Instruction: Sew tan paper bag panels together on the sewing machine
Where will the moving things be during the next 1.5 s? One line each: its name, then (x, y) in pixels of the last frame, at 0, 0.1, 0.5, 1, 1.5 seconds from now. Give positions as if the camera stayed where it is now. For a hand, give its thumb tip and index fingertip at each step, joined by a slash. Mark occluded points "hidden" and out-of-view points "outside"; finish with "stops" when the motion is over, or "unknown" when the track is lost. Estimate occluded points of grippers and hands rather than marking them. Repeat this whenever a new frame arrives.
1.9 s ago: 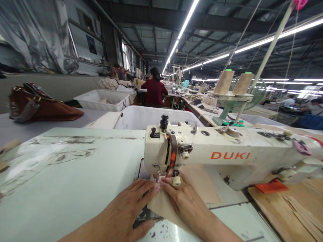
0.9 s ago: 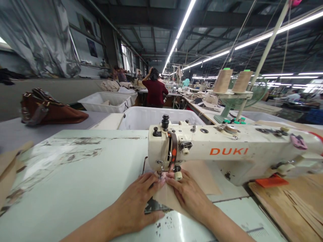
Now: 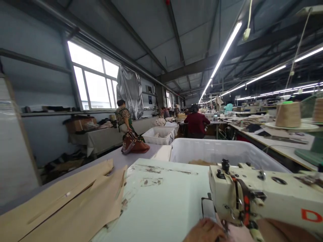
tan bag panel: (245, 234) (243, 233) outside outside outside
left hand: outside outside/(228, 241) outside outside/(232, 241) outside/(232, 235)

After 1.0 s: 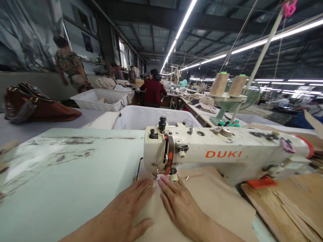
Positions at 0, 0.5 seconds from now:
tan bag panel: (189, 210) (186, 203)

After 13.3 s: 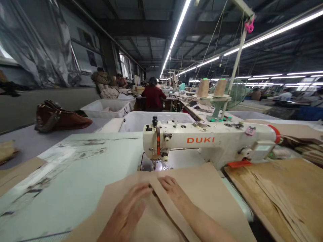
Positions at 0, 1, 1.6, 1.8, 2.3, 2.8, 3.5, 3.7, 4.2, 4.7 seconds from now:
tan bag panel with strip: (164, 205) (161, 196) (157, 207) (157, 208) (157, 208) (158, 200) (157, 192) (158, 189) (158, 183) (157, 182)
left hand: (140, 207)/(147, 194) (151, 180)/(150, 176) (144, 196)/(151, 180) (146, 194)/(152, 181) (148, 197)/(153, 181) (150, 197)/(154, 181) (154, 201)/(156, 179) (154, 199)/(157, 177) (151, 189)/(157, 173) (151, 190)/(156, 170)
right hand: (157, 196)/(151, 187) (158, 211)/(150, 194) (159, 204)/(152, 196) (159, 202)/(150, 195) (159, 203)/(150, 193) (169, 173)/(162, 173) (162, 186)/(155, 181) (162, 184)/(155, 177) (163, 179)/(155, 169) (164, 178)/(156, 172)

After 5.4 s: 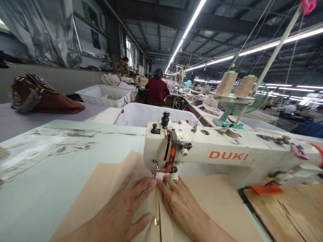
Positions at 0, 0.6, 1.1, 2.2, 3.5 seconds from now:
tan bag panel with strip: (157, 203) (157, 208) outside outside outside
left hand: (148, 213)/(157, 185) (148, 206)/(157, 183) outside unknown
right hand: (166, 192)/(156, 183) (166, 188)/(155, 175) outside outside outside

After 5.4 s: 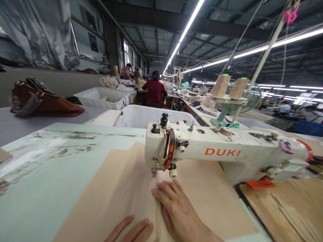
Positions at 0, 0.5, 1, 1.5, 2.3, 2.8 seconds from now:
tan bag panel with strip: (154, 195) (153, 190) (153, 191) (150, 184) (150, 176) (149, 171)
right hand: (166, 205)/(151, 193) (162, 184)/(160, 182) (161, 175)/(160, 168) (164, 182)/(156, 179) (168, 185)/(158, 183) (170, 185)/(160, 185)

